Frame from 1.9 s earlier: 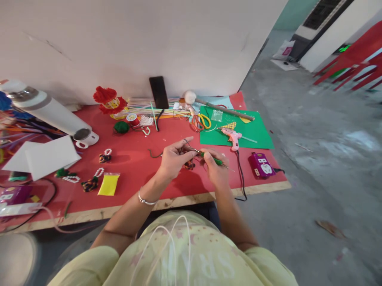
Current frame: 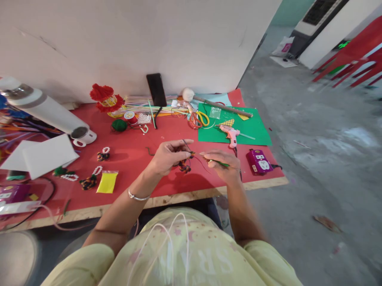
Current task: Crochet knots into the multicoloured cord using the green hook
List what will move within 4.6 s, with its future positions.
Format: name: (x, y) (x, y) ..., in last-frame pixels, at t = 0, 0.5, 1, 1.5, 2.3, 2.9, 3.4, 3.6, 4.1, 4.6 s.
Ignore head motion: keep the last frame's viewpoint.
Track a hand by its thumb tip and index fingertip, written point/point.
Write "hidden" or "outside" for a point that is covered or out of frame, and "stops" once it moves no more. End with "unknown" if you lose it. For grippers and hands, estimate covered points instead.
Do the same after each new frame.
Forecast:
green crochet hook: (220, 164) (223, 163) (209, 166) (216, 164) (221, 163) (217, 160) (219, 158) (221, 158) (218, 161) (206, 168)
multicoloured crocheted cord: (185, 164) (183, 169) (191, 160) (186, 166) (186, 169) (190, 165) (182, 165) (183, 164) (187, 164) (192, 166)
left hand: (193, 155)/(193, 143) (192, 158)/(197, 148) (197, 152)/(195, 141) (190, 155)/(192, 143) (198, 163)/(202, 149) (196, 159)/(196, 145) (189, 157)/(192, 147) (189, 156)/(192, 145) (191, 157)/(192, 144) (193, 158)/(195, 148)
right hand: (206, 165)/(205, 156) (212, 164)/(206, 159) (200, 162)/(201, 154) (207, 165)/(205, 157) (217, 165)/(209, 160) (212, 158)/(205, 154) (211, 157)/(205, 157) (214, 156)/(207, 156) (205, 160)/(200, 157) (193, 170)/(193, 164)

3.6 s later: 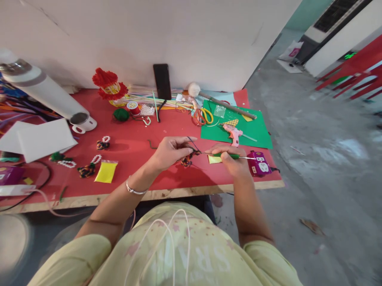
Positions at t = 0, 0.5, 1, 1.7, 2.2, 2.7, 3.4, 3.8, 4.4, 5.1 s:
green crochet hook: (228, 156) (225, 159) (210, 165) (218, 161) (211, 167) (209, 160) (224, 168) (226, 167) (225, 165) (215, 157)
multicoloured crocheted cord: (187, 160) (192, 160) (197, 162) (192, 169) (193, 161) (192, 161) (188, 165) (186, 170) (185, 170) (193, 163)
left hand: (195, 152)/(198, 141) (197, 152)/(198, 140) (199, 154)/(201, 144) (197, 163)/(204, 154) (202, 152)/(200, 140) (200, 151)/(198, 141) (195, 159)/(198, 150) (192, 162)/(200, 154) (194, 165)/(204, 154) (196, 155)/(197, 142)
right hand: (220, 154)/(213, 153) (211, 157)/(206, 154) (196, 166)/(198, 160) (218, 158)/(209, 159) (200, 163)/(202, 153) (196, 161)/(198, 153) (210, 172)/(207, 161) (213, 171)/(210, 161) (220, 166)/(210, 162) (214, 153)/(207, 151)

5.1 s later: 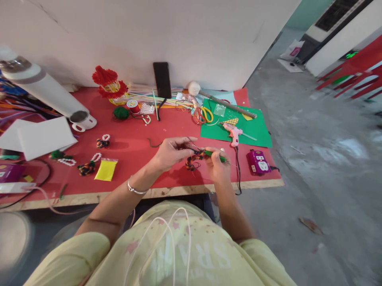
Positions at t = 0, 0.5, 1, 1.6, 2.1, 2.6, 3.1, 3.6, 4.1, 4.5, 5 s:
green crochet hook: (215, 156) (211, 152) (217, 153) (213, 164) (205, 163) (208, 163) (213, 162) (207, 158) (216, 163) (225, 159) (214, 160)
multicoloured crocheted cord: (192, 161) (193, 156) (187, 162) (187, 156) (190, 157) (185, 157) (185, 157) (189, 154) (188, 161) (187, 162) (186, 159)
left hand: (195, 153)/(197, 140) (192, 152)/(195, 142) (189, 154)/(195, 145) (193, 148)/(194, 137) (193, 147)/(193, 135) (189, 148)/(189, 132) (193, 149)/(192, 135) (195, 146)/(195, 133) (191, 153)/(193, 144) (192, 155)/(195, 146) (194, 150)/(196, 139)
right hand: (214, 151)/(207, 150) (212, 152)/(203, 147) (210, 152)/(204, 151) (201, 158)/(194, 151) (195, 161)/(192, 154) (196, 158)/(191, 151) (198, 159)/(193, 153) (194, 158)/(193, 151) (202, 161)/(195, 156) (212, 157)/(203, 154) (199, 155)/(198, 151)

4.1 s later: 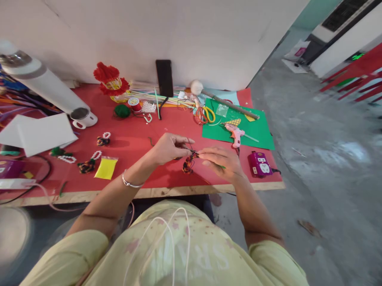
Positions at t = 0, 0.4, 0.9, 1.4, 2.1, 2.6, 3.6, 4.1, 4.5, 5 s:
green crochet hook: (218, 164) (227, 161) (216, 162) (211, 162) (209, 162) (218, 161) (211, 163) (219, 163) (224, 165) (219, 157)
multicoloured crocheted cord: (189, 162) (189, 163) (187, 160) (192, 160) (195, 156) (186, 158) (190, 159) (186, 162) (186, 164) (192, 163)
left hand: (192, 154)/(195, 144) (194, 156)/(197, 146) (195, 151)/(198, 139) (199, 150)/(198, 137) (200, 148)/(200, 137) (193, 151)/(194, 142) (199, 150)/(199, 136) (194, 153)/(195, 144) (190, 158)/(195, 149) (196, 157)/(200, 150)
right hand: (203, 163)/(197, 157) (214, 159)/(205, 156) (200, 156)/(200, 152) (200, 154)/(198, 150) (199, 154)/(201, 150) (202, 157)/(201, 152) (200, 155)/(200, 150) (203, 159)/(203, 154) (206, 163)/(205, 158) (213, 157)/(209, 154)

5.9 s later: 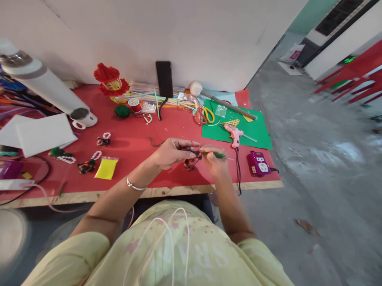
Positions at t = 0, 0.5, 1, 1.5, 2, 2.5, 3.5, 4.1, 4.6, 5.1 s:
green crochet hook: (215, 155) (222, 152) (218, 157) (222, 152) (212, 158) (217, 156) (212, 145) (215, 144) (221, 140) (216, 143)
multicoloured crocheted cord: (192, 161) (187, 162) (184, 161) (184, 159) (184, 156) (180, 159) (191, 157) (194, 158) (200, 156) (198, 153)
left hand: (198, 157)/(200, 147) (193, 156)/(197, 147) (191, 153)/(195, 148) (193, 152)/(197, 146) (192, 147)/(192, 137) (189, 150)/(192, 144) (193, 153)/(195, 142) (181, 124)/(189, 122) (164, 105)/(174, 92) (197, 150)/(187, 110)
right hand: (207, 154)/(204, 151) (207, 155)/(204, 153) (204, 157)/(199, 156) (207, 153)/(204, 151) (196, 155)/(192, 152) (202, 156)/(198, 151) (203, 144)/(199, 143) (206, 143)/(201, 144) (215, 136)/(207, 140) (210, 139)/(205, 141)

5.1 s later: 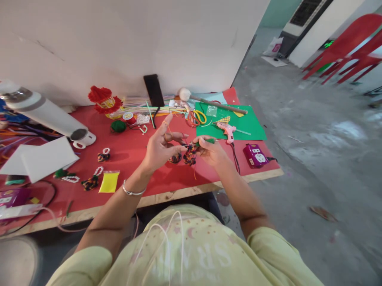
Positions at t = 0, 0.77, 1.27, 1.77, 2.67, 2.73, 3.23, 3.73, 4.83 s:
green crochet hook: (206, 141) (206, 154) (210, 152) (213, 153) (237, 148) (242, 152) (219, 162) (223, 159) (213, 155)
multicoloured crocheted cord: (190, 153) (188, 153) (189, 156) (189, 157) (208, 156) (210, 160) (193, 170) (202, 164) (195, 159)
left hand: (188, 150)/(174, 115) (188, 145)/(162, 118) (190, 148)/(169, 118) (188, 147)/(181, 129) (190, 147)/(198, 132) (181, 136)/(199, 130) (140, 139)/(175, 137) (195, 158)/(194, 137) (195, 154)/(190, 136)
right hand: (198, 138)/(196, 141) (194, 148)/(192, 146) (201, 147)/(198, 146) (203, 147)/(201, 146) (228, 143)/(224, 144) (231, 145)/(228, 146) (212, 158)/(207, 160) (215, 154)/(210, 155) (201, 152)/(197, 150)

